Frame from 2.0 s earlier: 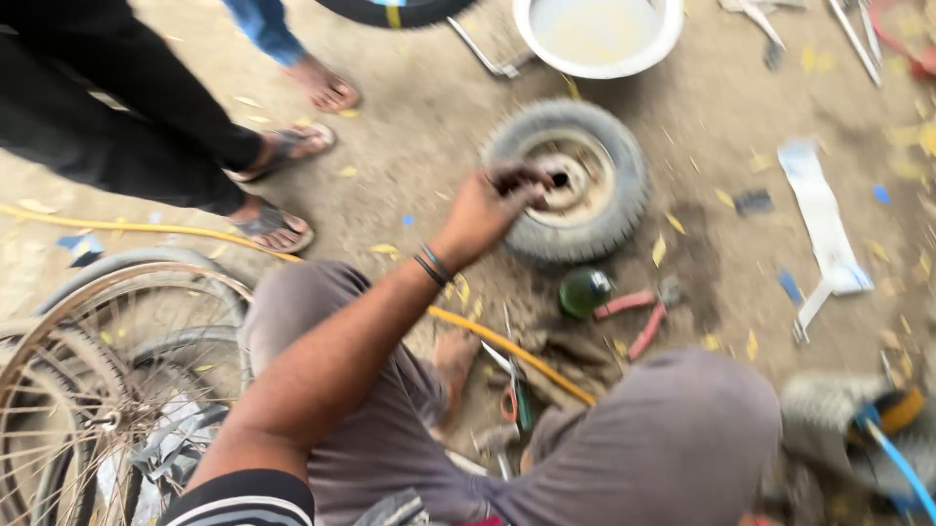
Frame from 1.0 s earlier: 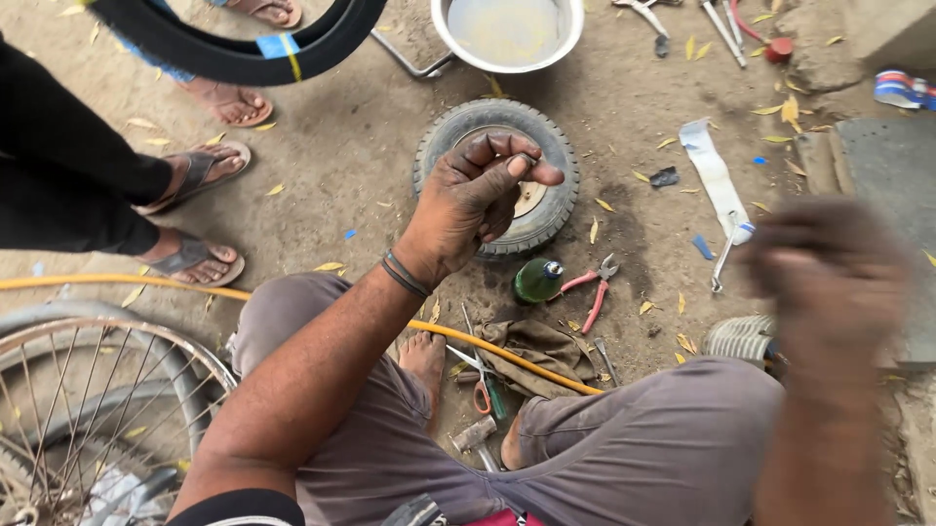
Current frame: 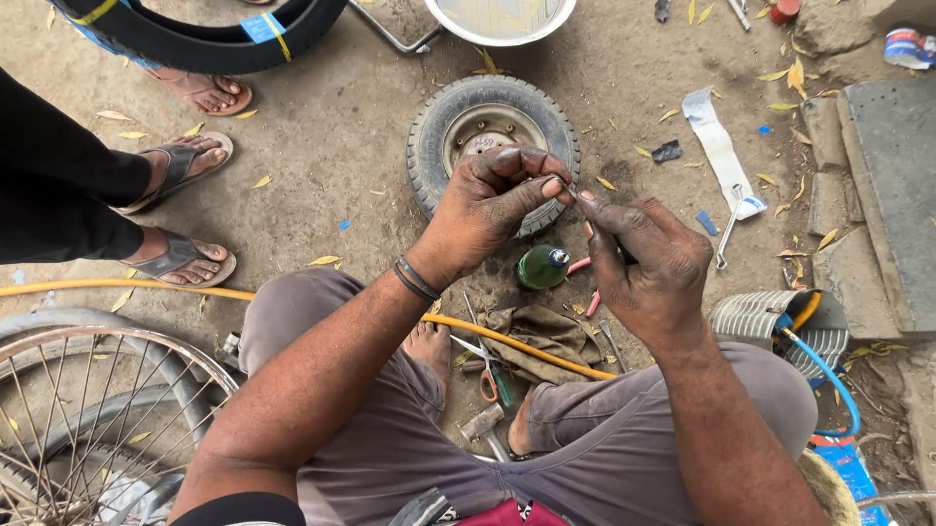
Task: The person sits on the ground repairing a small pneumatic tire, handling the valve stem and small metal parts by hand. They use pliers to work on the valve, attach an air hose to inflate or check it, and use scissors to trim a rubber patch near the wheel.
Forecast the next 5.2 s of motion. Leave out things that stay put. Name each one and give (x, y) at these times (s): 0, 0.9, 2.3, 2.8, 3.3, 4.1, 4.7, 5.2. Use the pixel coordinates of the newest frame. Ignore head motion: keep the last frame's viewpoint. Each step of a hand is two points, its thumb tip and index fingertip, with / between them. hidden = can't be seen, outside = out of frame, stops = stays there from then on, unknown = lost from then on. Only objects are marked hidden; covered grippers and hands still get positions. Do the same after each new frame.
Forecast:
orange-handled scissors: (486, 364) (486, 364) (486, 364) (485, 366) (484, 369) (665, 219) (662, 223) (651, 222)
small metal valve part: (569, 188) (545, 184) hidden hidden hidden (529, 165) (547, 198) (539, 207)
left hand: (554, 184)/(564, 174) (539, 195)/(546, 140) unknown
right hand: (591, 225)/(590, 205) (616, 235)/(582, 192) (518, 359)/(520, 333) (490, 366)/(480, 328) (478, 362)/(474, 318) (618, 215)/(621, 208) (612, 204)/(625, 198) (594, 210)/(606, 204)

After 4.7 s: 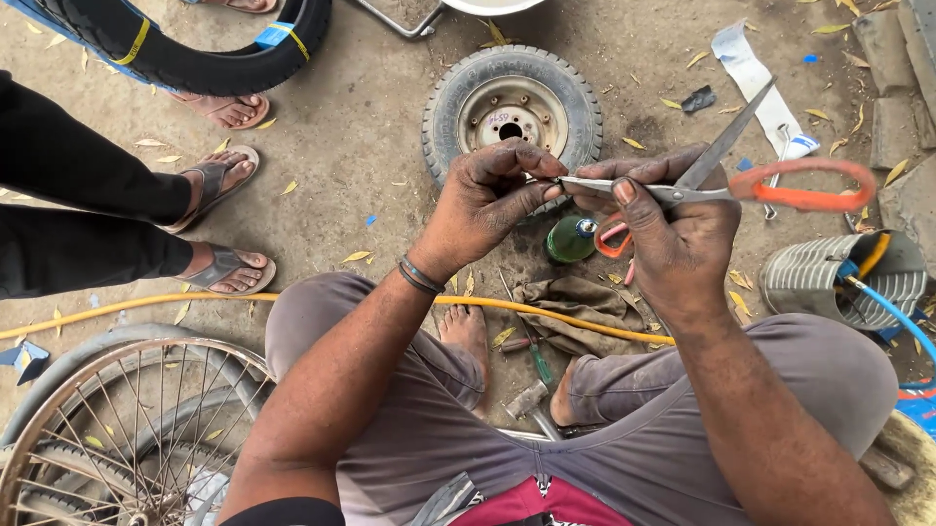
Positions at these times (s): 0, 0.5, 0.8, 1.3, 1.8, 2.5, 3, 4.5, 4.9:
orange-handled scissors: (679, 194) (665, 193) (653, 210) (669, 210) (662, 197) (688, 215) (694, 196) (681, 207) (698, 205)
small metal valve part: (557, 180) (550, 190) (549, 195) (554, 201) (548, 193) (557, 209) (570, 217) (569, 213) (576, 211)
left hand: (549, 193)/(552, 177) (542, 192)/(550, 181) (539, 198)/(548, 187) (549, 206)/(560, 200) (538, 197)/(545, 184) (554, 210)/(559, 221) (563, 220)/(571, 215) (565, 211)/(561, 213) (562, 219)/(570, 204)
right hand: (622, 181)/(637, 173) (606, 188)/(618, 180) (586, 202)/(602, 196) (598, 208)/(608, 202) (597, 196)/(611, 187) (590, 221)/(598, 209) (600, 211)/(616, 205) (602, 208)/(617, 207) (626, 196)/(627, 192)

